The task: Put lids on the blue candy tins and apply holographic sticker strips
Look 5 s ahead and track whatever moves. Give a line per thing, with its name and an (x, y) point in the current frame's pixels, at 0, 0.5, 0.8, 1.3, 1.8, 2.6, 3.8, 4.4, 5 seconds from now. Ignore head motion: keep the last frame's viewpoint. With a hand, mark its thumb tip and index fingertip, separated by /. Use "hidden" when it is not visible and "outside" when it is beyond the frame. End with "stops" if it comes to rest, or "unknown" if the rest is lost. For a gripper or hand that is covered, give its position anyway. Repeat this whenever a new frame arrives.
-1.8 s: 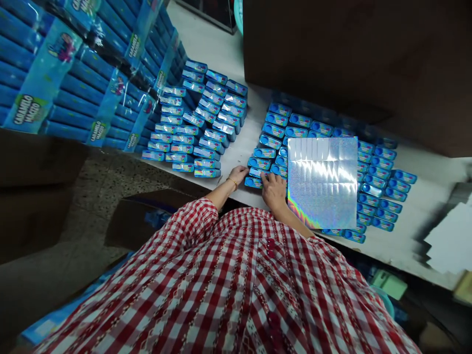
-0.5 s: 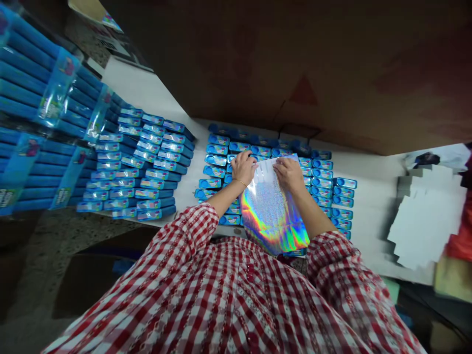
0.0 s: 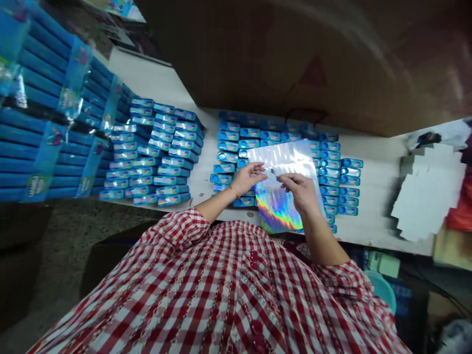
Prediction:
holographic sticker strip: (271, 174) (221, 204) (219, 200) (222, 194) (224, 187) stops
holographic sticker strip: hidden hidden hidden hidden hidden hidden (297, 160) (218, 175) (223, 178)
left hand: (265, 172)/(265, 164) (214, 204)/(212, 198) (208, 200)/(205, 195) (211, 193)/(209, 190) (213, 191)/(216, 181) (281, 147)/(279, 148) (283, 146)/(285, 147) (206, 175)/(205, 169) (210, 178)/(210, 171)
right hand: (281, 177)/(279, 178) (228, 202)/(229, 202) (224, 201)/(224, 201) (226, 197)/(226, 192) (246, 194)/(240, 187) (293, 150)/(289, 147) (308, 161)/(307, 163) (223, 174)/(223, 178) (227, 179)/(228, 176)

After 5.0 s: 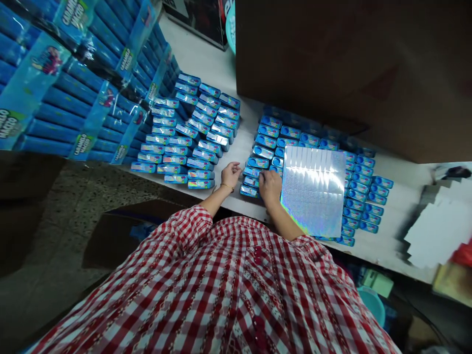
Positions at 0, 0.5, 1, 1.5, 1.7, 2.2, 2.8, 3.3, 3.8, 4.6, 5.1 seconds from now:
holographic sticker strip: hidden hidden hidden hidden hidden (350, 166) (256, 163) (253, 162) (257, 162) hidden hidden
left hand: (240, 170)/(240, 163) (291, 160)/(293, 153) (327, 152)/(323, 154) (327, 153)/(323, 154) (326, 153)/(323, 154) (334, 149)/(335, 152) (251, 164)/(249, 154) (248, 159)/(246, 152) (241, 162)/(247, 155) (327, 156)/(326, 156) (328, 155)/(327, 156)
right hand: (261, 174)/(259, 171) (315, 176)/(308, 167) (333, 157)/(328, 150) (335, 158)/(333, 149) (334, 160)/(328, 155) (365, 167)/(360, 169) (267, 164)/(263, 166) (263, 162)/(261, 162) (271, 172)/(264, 162) (338, 160)/(333, 155) (366, 181)/(362, 180)

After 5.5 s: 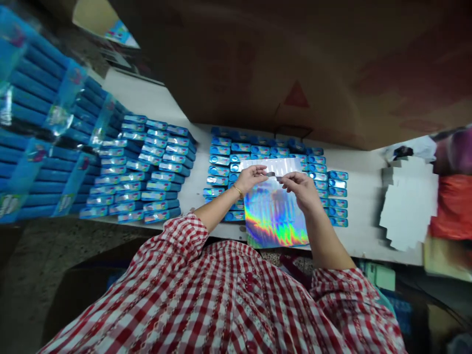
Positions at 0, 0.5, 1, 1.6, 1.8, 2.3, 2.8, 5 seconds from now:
holographic sticker strip: (271, 175) (211, 173) (216, 169) hidden hidden hidden hidden (216, 170)
holographic sticker strip: hidden hidden hidden hidden hidden hidden (300, 163) (216, 160)
left hand: (270, 176)/(267, 168) (204, 172)/(202, 165) (208, 169)/(209, 164) (237, 165)/(241, 161) (275, 166)/(276, 161) (282, 163)/(281, 163) (296, 161)/(296, 163) (206, 163)/(210, 156)
right hand: (282, 179)/(284, 180) (220, 173)/(221, 176) (224, 171)/(226, 170) (266, 176)/(261, 169) (300, 166)/(294, 160) (298, 162)/(293, 160) (299, 160)/(295, 160) (225, 163)/(223, 158)

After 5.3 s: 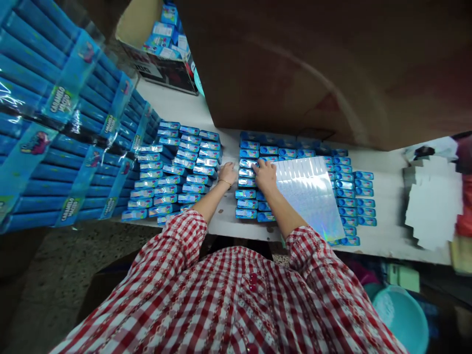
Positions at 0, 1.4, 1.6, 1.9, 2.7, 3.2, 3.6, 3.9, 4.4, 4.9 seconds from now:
holographic sticker sheet: (308, 200) (308, 203) (324, 199) (341, 197) (384, 244) (369, 231) (352, 220) (322, 205) (306, 209) (287, 203)
left hand: (233, 171)/(238, 164) (280, 187)/(270, 174) (290, 184)/(280, 165) (304, 185)/(298, 168) (385, 241)/(374, 234) (364, 215)/(345, 209) (326, 186)/(315, 192) (300, 178)/(296, 183) (276, 178)/(275, 182) (255, 164)/(257, 166)
right hand: (259, 170)/(253, 164) (332, 178)/(329, 172) (353, 178)/(354, 164) (375, 187)/(372, 171) (364, 225)/(356, 210) (409, 214)/(390, 212) (379, 181)/(370, 181) (345, 164)/(339, 163) (279, 188)/(269, 182) (274, 164)/(273, 166)

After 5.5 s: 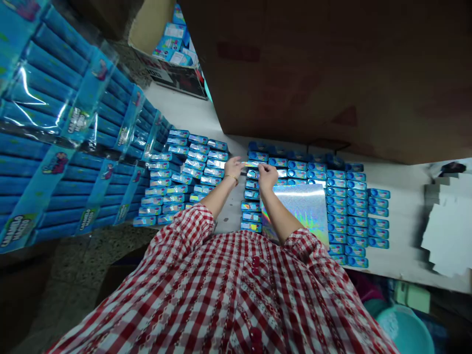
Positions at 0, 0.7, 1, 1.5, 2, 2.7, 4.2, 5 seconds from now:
holographic sticker sheet: (296, 213) (296, 213) (294, 217) (297, 211) (295, 204) (295, 204) (297, 207) (292, 197)
holographic sticker strip: hidden hidden hidden (269, 191) (261, 168) (253, 156) hidden hidden
left hand: (246, 163)/(242, 157) (245, 171)/(249, 166) (264, 193)/(261, 188) (262, 187)/(260, 189) (256, 169)/(254, 167) (247, 155)/(244, 150) (266, 182)/(266, 185) (258, 163)/(255, 159)
right hand: (260, 165)/(259, 166) (264, 172)/(258, 165) (280, 182)/(272, 178) (272, 195)/(268, 194) (271, 167)/(268, 168) (262, 155)/(262, 156) (273, 188)/(267, 183) (272, 161)/(271, 162)

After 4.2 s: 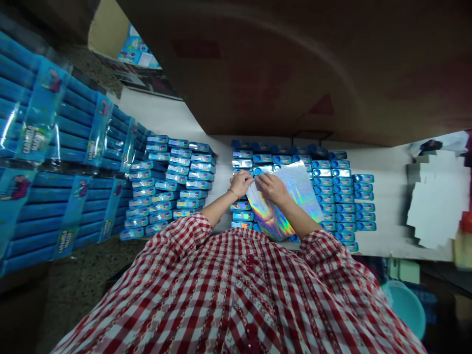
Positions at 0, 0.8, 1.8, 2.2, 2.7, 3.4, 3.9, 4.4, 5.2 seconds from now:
holographic sticker sheet: (285, 201) (277, 191) (277, 191) (277, 191) (277, 191) (277, 191) (277, 191) (296, 201) (303, 208)
holographic sticker strip: hidden (244, 161) (238, 147) (240, 146) (238, 143) (239, 145) (238, 145) hidden hidden
row of blue candy tins: (241, 188) (241, 188) (241, 188) (241, 188) (241, 188) (241, 188) (241, 188) (243, 187) (221, 182)
left hand: (252, 179)/(253, 182) (240, 162)/(238, 158) (226, 151)/(231, 142) (228, 150)/(232, 141) (234, 149)/(234, 143) (234, 148)/(235, 143) (237, 149)/(233, 140) (244, 167)/(246, 154) (228, 193)/(232, 179)
right hand: (259, 185)/(253, 180) (254, 158)/(253, 159) (247, 148)/(246, 140) (248, 145)/(243, 136) (242, 142)/(240, 142) (244, 143)/(245, 142) (247, 149)/(242, 143) (267, 188)/(267, 174) (220, 222)/(225, 200)

